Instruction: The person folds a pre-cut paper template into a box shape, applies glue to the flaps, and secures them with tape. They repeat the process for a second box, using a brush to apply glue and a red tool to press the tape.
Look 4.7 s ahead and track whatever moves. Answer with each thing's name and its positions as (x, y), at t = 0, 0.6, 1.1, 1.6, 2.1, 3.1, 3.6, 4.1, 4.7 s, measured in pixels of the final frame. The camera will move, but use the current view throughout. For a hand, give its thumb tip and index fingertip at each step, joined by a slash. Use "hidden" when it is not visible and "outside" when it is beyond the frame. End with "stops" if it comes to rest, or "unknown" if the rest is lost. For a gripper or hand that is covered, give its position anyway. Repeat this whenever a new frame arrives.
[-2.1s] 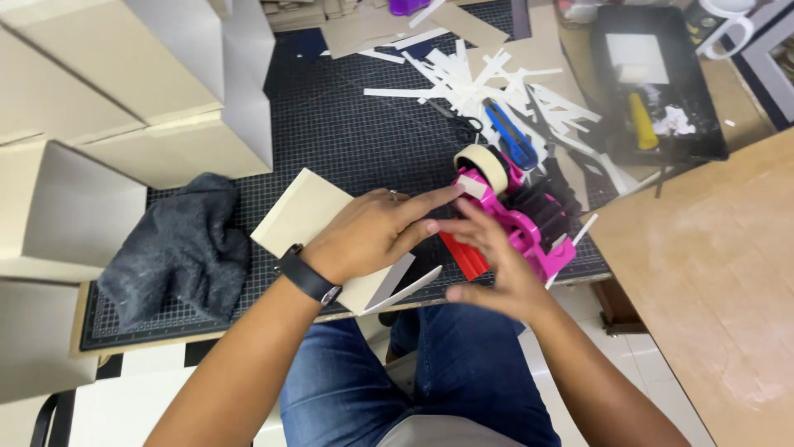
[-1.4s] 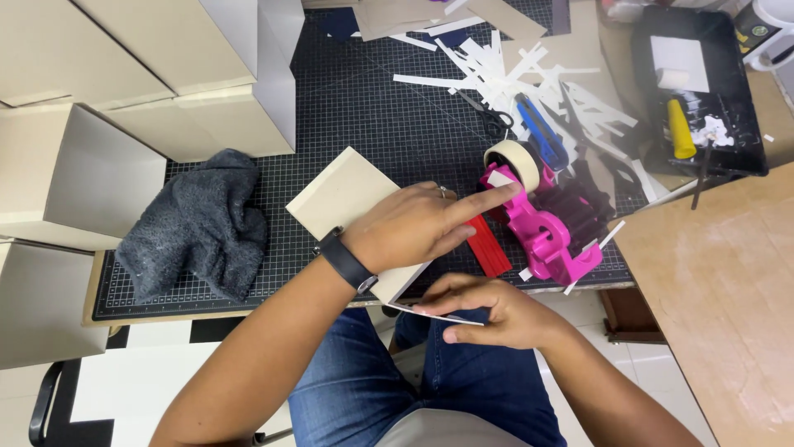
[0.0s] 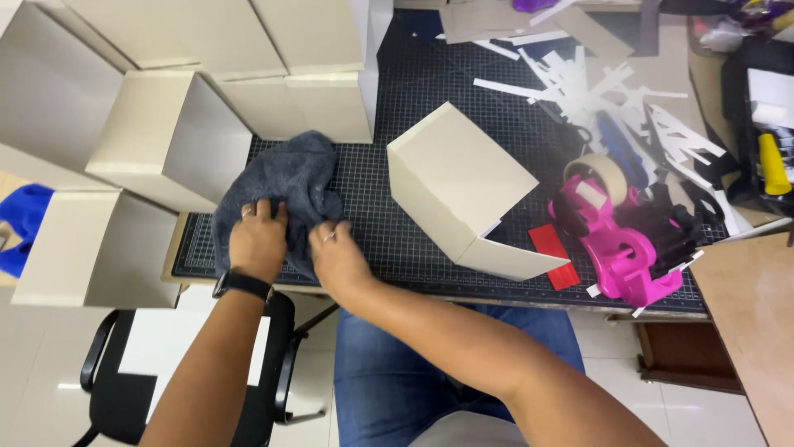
left hand: (274, 225)/(283, 207) (273, 212)/(282, 212) (537, 157)/(519, 160) (557, 171)/(557, 165) (479, 242)/(486, 208) (480, 239)/(488, 206) (483, 238)/(493, 206) stops
right hand: (320, 254)/(319, 239) (431, 345)/(422, 335) (535, 247)/(546, 212) (512, 233)/(516, 210) (506, 227)/(515, 202) (516, 222)/(529, 202) stops

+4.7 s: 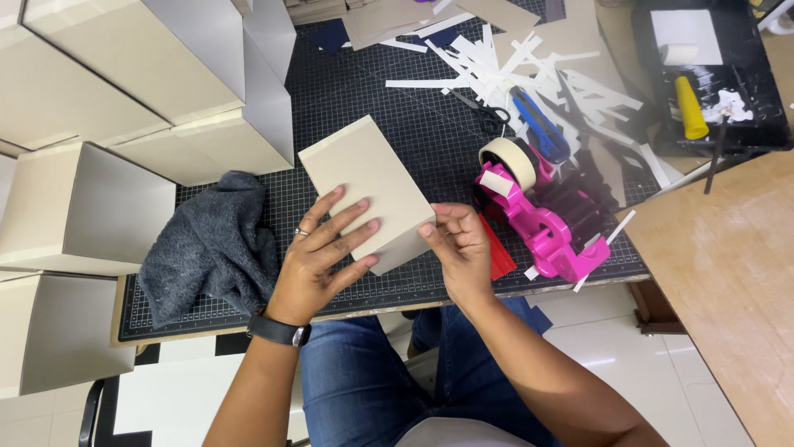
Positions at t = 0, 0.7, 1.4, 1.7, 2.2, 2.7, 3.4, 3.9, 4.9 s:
left hand: (381, 255)/(381, 224) (383, 259)/(385, 225) (383, 263)/(384, 224) (382, 264)/(385, 223) (380, 256)/(385, 224) (394, 228)/(391, 221) (386, 227)/(398, 222) (386, 227)/(399, 220) (385, 226)/(407, 213)
right hand: (425, 226)/(434, 206) (426, 228)/(436, 212) (431, 221)/(429, 213) (431, 219)/(430, 213) (428, 222)/(428, 211) (430, 220)/(427, 210) (438, 214)/(434, 212) (442, 215)/(436, 211) (621, 158)/(613, 158)

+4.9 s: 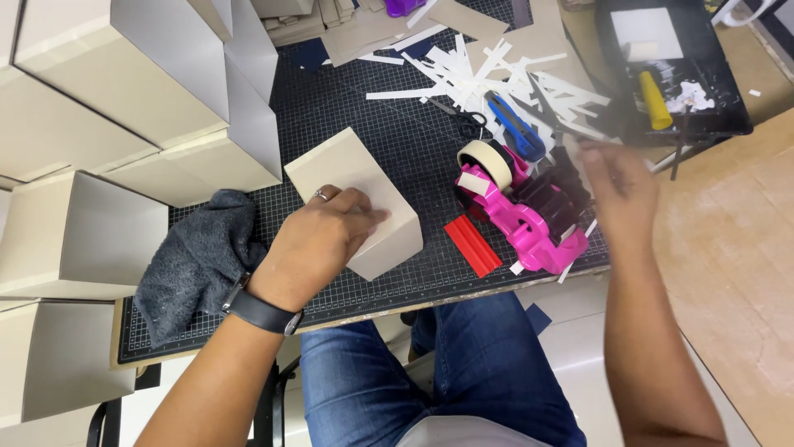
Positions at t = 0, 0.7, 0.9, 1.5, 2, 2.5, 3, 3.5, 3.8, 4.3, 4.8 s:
piece of masking tape: hidden (556, 214) (556, 214) (547, 211) (422, 236) (402, 226) stops
left hand: (369, 233)/(389, 218) (361, 236)/(384, 221) (362, 233)/(383, 222) (362, 224)/(381, 222) (380, 210)/(382, 217) (392, 212)/(382, 220) (394, 215)/(383, 221) (403, 212)/(382, 221) (405, 216)/(381, 223) (408, 225)/(385, 225) (405, 226)/(387, 226)
right hand: (589, 152)/(582, 152) (543, 171)/(534, 182) (538, 172)/(540, 180) (550, 202)/(559, 198) (446, 253)/(438, 242) (420, 252)/(409, 234) (420, 250)/(410, 232) (421, 248)/(410, 231) (425, 248)/(413, 232) (424, 244)/(412, 232) (405, 220)/(405, 225)

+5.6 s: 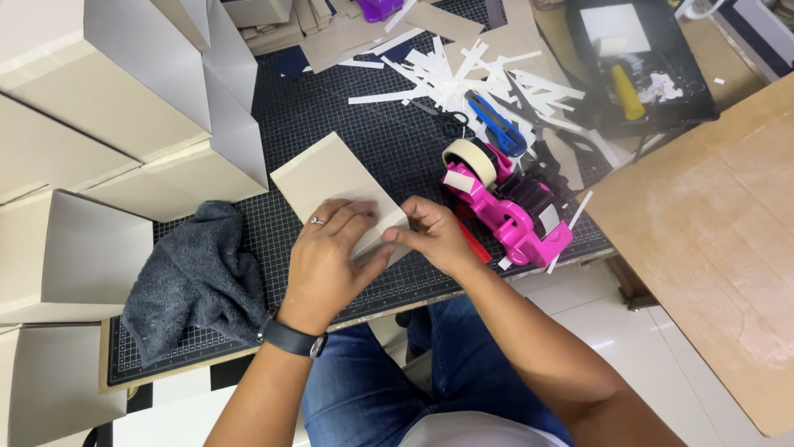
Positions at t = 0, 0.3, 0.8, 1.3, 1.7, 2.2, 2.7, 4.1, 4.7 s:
piece of masking tape: (548, 219) (548, 219) (546, 220) (393, 256) (354, 250) stops
left hand: (394, 244)/(379, 221) (391, 213)/(378, 218) (348, 219)/(359, 216) (347, 240)/(352, 224) (333, 233)/(349, 226) (343, 241)/(351, 225) (359, 234)/(352, 223) (362, 254)/(353, 222) (367, 262)/(350, 223)
right hand: (385, 235)/(393, 228) (442, 263)/(444, 243) (550, 216)/(556, 208) (417, 273)/(409, 255) (378, 271)/(365, 253) (374, 272)/(361, 253) (370, 271)/(362, 256) (423, 295)/(417, 281) (576, 170)/(570, 157)

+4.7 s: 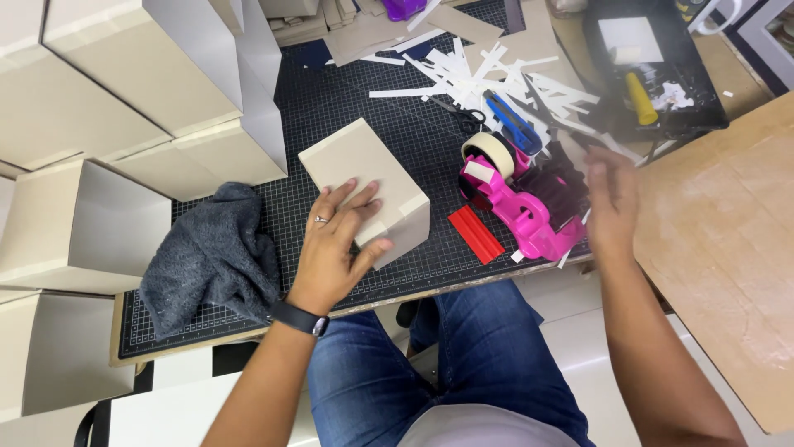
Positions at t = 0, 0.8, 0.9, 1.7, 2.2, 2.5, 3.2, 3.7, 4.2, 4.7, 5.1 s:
red plastic squeegee: (476, 233) (476, 233) (476, 233) (476, 233) (476, 233) (476, 233) (476, 233) (476, 233) (476, 233) (468, 232) (464, 222)
piece of masking tape: hidden hidden (565, 211) (567, 213) (412, 235) (400, 224) (400, 223) (399, 226) (395, 217) (396, 216) (391, 223)
left hand: (395, 243)/(379, 205) (405, 242)/(387, 209) (391, 223)/(386, 208) (384, 209)/(392, 198) (379, 202)/(386, 198) (382, 203)/(387, 199) (396, 216)/(390, 199) (387, 215)/(389, 200) (409, 221)/(390, 200) (416, 217)/(389, 199) (398, 257)/(367, 184)
right hand: (599, 163)/(593, 152) (548, 155)/(545, 163) (540, 154)/(537, 162) (572, 208)/(576, 204) (433, 258)/(423, 240) (419, 247)/(406, 230) (417, 247)/(406, 230) (432, 242)/(406, 230) (436, 250)/(435, 223) (462, 247)/(466, 227) (461, 232)/(469, 194)

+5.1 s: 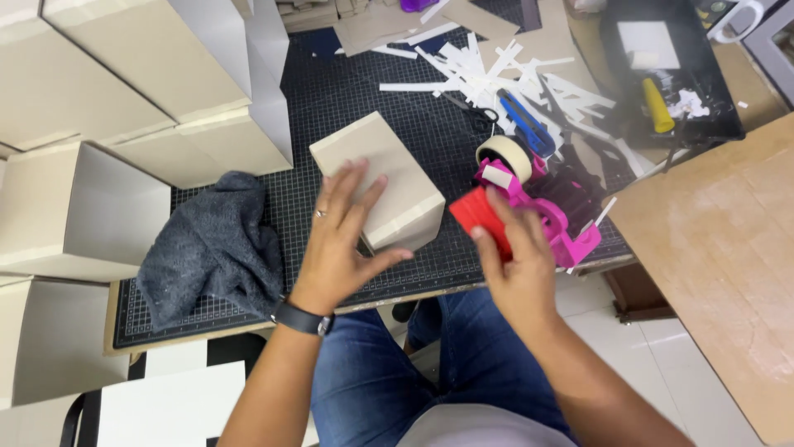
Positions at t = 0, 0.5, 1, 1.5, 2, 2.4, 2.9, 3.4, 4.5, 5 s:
beige cardboard box: (378, 184) (377, 180) (376, 186) (370, 222) (404, 178) (402, 184) (398, 185) (403, 188) (402, 190) (408, 187)
red plastic squeegee: (481, 221) (371, 241) (484, 183) (521, 202) (482, 209) (433, 234) (442, 220) (509, 188) (453, 227) (487, 219)
left hand: (413, 255)/(384, 179) (400, 245)/(381, 179) (400, 260)/(380, 180) (380, 248)/(402, 227) (438, 246)/(437, 236) (431, 254)/(436, 252) (439, 250)/(439, 264) (435, 258)/(428, 274) (440, 260)/(440, 265) (440, 258)/(435, 268)
right hand: (478, 231)/(489, 192) (377, 255)/(369, 228) (483, 195)/(486, 159) (517, 208)/(528, 170) (478, 225)/(481, 182) (437, 254)/(433, 214) (445, 241)/(440, 199) (504, 198)/(512, 159) (456, 245)/(449, 203) (480, 225)/(504, 198)

